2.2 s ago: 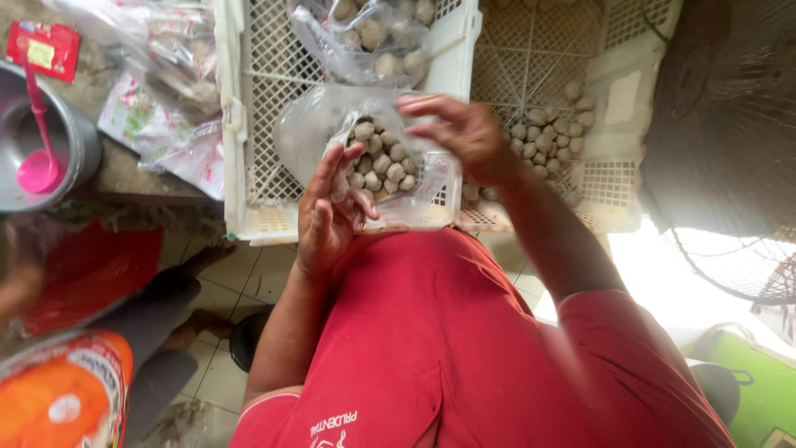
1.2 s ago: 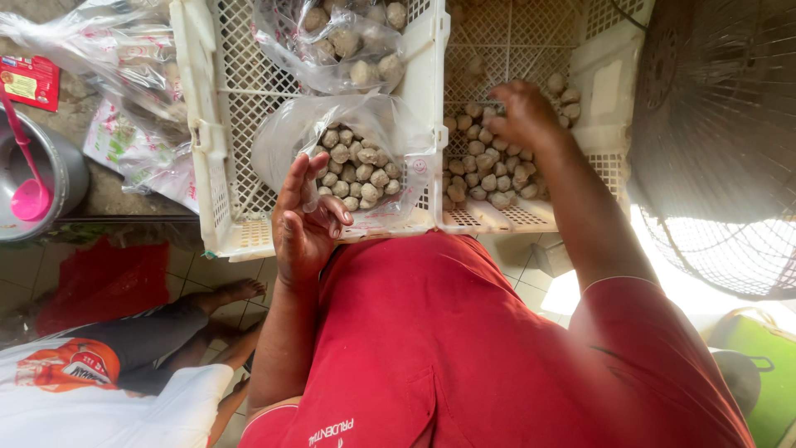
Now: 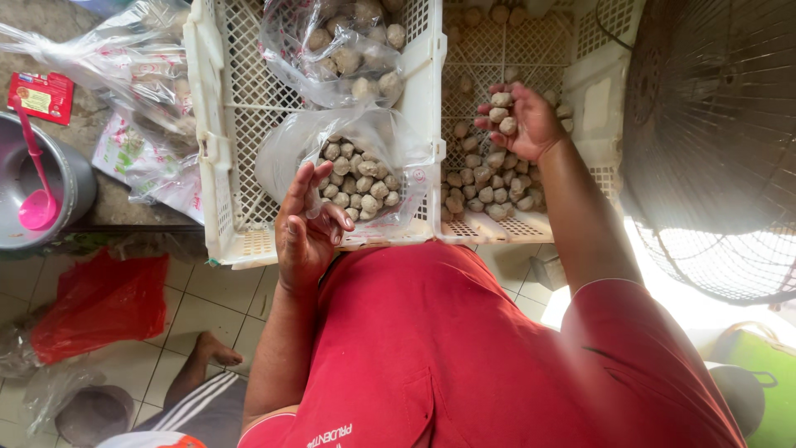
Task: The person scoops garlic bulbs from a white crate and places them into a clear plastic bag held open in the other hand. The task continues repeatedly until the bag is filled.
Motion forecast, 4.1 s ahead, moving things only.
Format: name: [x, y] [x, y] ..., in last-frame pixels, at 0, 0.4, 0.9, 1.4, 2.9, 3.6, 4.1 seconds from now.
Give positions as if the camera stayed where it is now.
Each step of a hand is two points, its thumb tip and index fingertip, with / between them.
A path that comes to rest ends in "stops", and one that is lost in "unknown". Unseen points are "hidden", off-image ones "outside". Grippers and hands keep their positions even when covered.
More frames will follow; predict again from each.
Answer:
open clear plastic bag of small bulbs: [346, 169] [344, 171] [342, 170] [344, 169] [312, 180] [301, 179] [340, 179]
handful of beige garlic bulbs: [502, 112] [483, 120] [482, 118] [519, 106] [498, 131] [366, 195] hidden
left hand: [285, 221]/[308, 163] [287, 220]/[307, 163] [287, 219]/[308, 164] [286, 220]/[306, 164] [311, 214]/[293, 154] [277, 240]/[268, 169] [282, 234]/[279, 172]
right hand: [514, 83]/[492, 89] [471, 124]/[469, 121] [475, 129]/[469, 109] [537, 83]/[519, 72] [522, 109]/[496, 101] [368, 174]/[343, 167] [478, 136]/[487, 108]

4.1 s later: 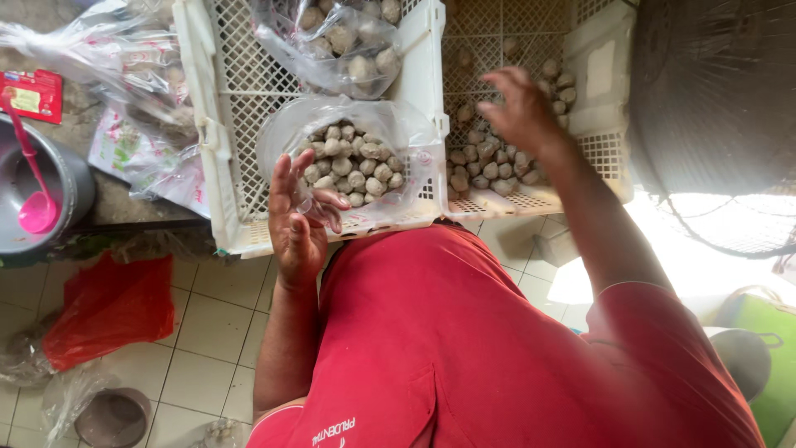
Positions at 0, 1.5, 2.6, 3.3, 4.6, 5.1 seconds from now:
open clear plastic bag of small bulbs: [347, 158] [349, 155] [349, 151] [349, 148] [324, 160] [310, 152]
handful of beige garlic bulbs: hidden [487, 73] [509, 62] [460, 57] [414, 173] [353, 166]
left hand: [293, 217]/[284, 154] [297, 212]/[295, 157] [291, 208]/[300, 156] [291, 205]/[301, 155] stops
right hand: [482, 110]/[489, 80] [471, 80]/[475, 64] [557, 38]/[515, 19] [461, 59]/[444, 33] [453, 113]/[388, 132] [364, 108]/[326, 125]

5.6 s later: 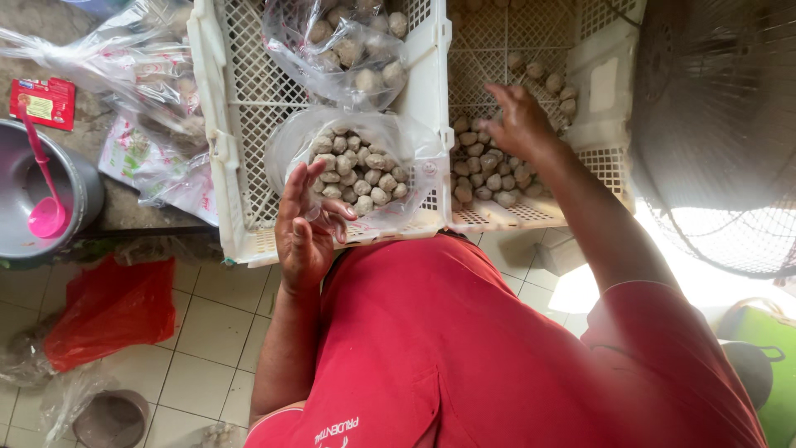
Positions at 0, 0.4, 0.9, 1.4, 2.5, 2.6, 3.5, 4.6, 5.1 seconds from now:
open clear plastic bag of small bulbs: [350, 165] [358, 152] [367, 156] [354, 161] [360, 154] [360, 153] [358, 148] [354, 151] [358, 158]
handful of beige garlic bulbs: hidden hidden [520, 90] [472, 142] hidden hidden hidden hidden hidden
handful of beige garlic bulbs: hidden hidden hidden hidden [533, 71] [535, 66] [550, 51] [516, 50] [544, 67]
left hand: [295, 224]/[301, 164] [353, 183]/[341, 140] [357, 186]/[355, 148] [348, 201]/[334, 156] [344, 219]/[331, 175] [340, 222]/[328, 178] [333, 221]/[321, 177] [334, 211]/[327, 168] [331, 220]/[327, 176]
right hand: [479, 124]/[489, 84] [448, 151]/[438, 125] [526, 62]/[508, 62] [500, 109]/[464, 113] [521, 68]/[564, 50] [519, 56]/[556, 45] [530, 47]/[542, 32] [509, 16]/[508, 25] [572, 37]/[546, 26]

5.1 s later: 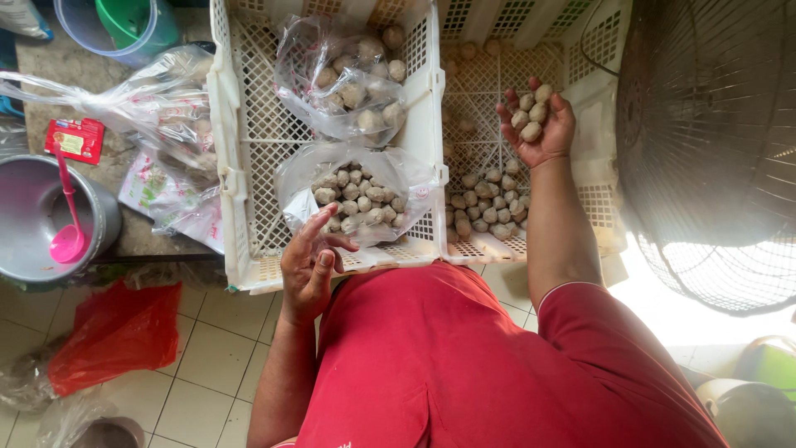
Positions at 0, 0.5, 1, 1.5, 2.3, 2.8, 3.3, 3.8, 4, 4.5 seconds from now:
handful of beige garlic bulbs: [531, 112] [495, 126] [342, 219] hidden hidden hidden hidden hidden hidden hidden
handful of beige garlic bulbs: hidden hidden hidden hidden hidden [456, 172] [491, 127] [465, 59] [469, 55] [443, 60]
left hand: [327, 253]/[326, 212] [325, 253]/[314, 206] [307, 265]/[303, 207] [311, 261]/[307, 205] [302, 260]/[300, 207] [305, 262]/[302, 209] [302, 266]/[302, 213] [307, 261]/[298, 214] [320, 255]/[304, 212] [330, 248]/[316, 207]
right hand: [555, 86]/[531, 76] [517, 97]/[486, 112] [353, 239]/[339, 224] [427, 144]/[438, 100] [441, 168]/[439, 150] [462, 177]/[447, 159] [474, 112]/[481, 112] [458, 55]/[464, 30] [457, 57]/[464, 31] [429, 61]/[437, 35]

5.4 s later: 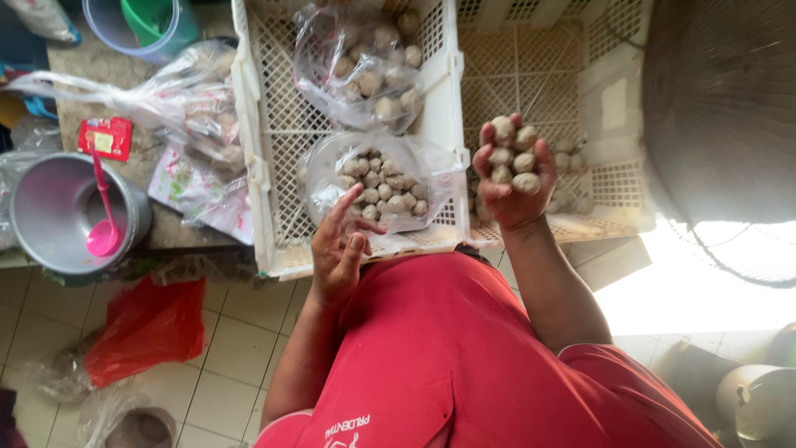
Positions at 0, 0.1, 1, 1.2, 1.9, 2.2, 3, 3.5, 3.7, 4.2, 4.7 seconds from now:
open clear plastic bag of small bulbs: [377, 183] [374, 187] [360, 190] [371, 177] [385, 192] stops
handful of beige garlic bulbs: [512, 154] [489, 178] [433, 207] hidden hidden hidden hidden hidden hidden hidden hidden
handful of beige garlic bulbs: hidden hidden hidden hidden hidden hidden hidden [530, 115] [544, 119] [506, 111] [530, 114]
left hand: [360, 234]/[351, 191] [360, 234]/[351, 191] [350, 238]/[344, 185] [355, 230]/[353, 175] [328, 243]/[330, 193] [335, 242]/[337, 192] [333, 239]/[333, 190] [333, 236]/[334, 188] [333, 236]/[334, 188] stops
right hand: [543, 140]/[516, 125] [520, 156]/[490, 147] [437, 193]/[404, 195] [343, 198]/[342, 181] [503, 179]/[487, 158] [521, 160]/[516, 142] [514, 181]/[487, 171] [532, 112]/[531, 99] [539, 101]/[540, 90] [504, 118]/[491, 102] [546, 73]/[523, 78]

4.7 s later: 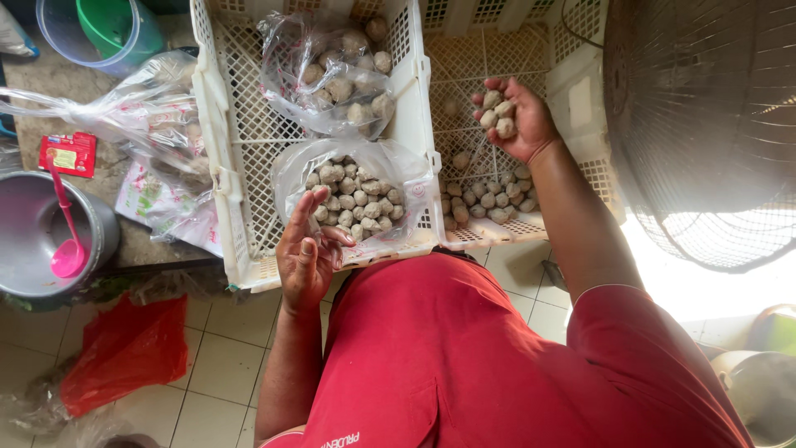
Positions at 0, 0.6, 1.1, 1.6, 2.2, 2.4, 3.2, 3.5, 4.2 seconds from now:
open clear plastic bag of small bulbs: [352, 194] [352, 193] [349, 194] [337, 195] [323, 200] [340, 201] [348, 199] stops
handful of beige garlic bulbs: [498, 115] [466, 105] [458, 108] [437, 182] [344, 196] hidden hidden hidden hidden
handful of beige garlic bulbs: hidden hidden hidden hidden hidden hidden [503, 177] [494, 147] [479, 163]
left hand: [305, 240]/[308, 191] [306, 242]/[307, 194] [310, 238]/[309, 191] [313, 240]/[316, 190] [294, 248]/[303, 192] [291, 257]/[301, 200] [289, 254]/[296, 200] [289, 249]/[297, 196] [290, 246]/[295, 196]
right hand: [510, 74]/[489, 79] [453, 113]/[457, 89] [441, 107]/[453, 99] [474, 151]/[435, 143] [370, 174]/[351, 172] [503, 138]/[511, 118] [488, 194]/[496, 167] [481, 156]/[479, 143] [477, 171]/[471, 154]

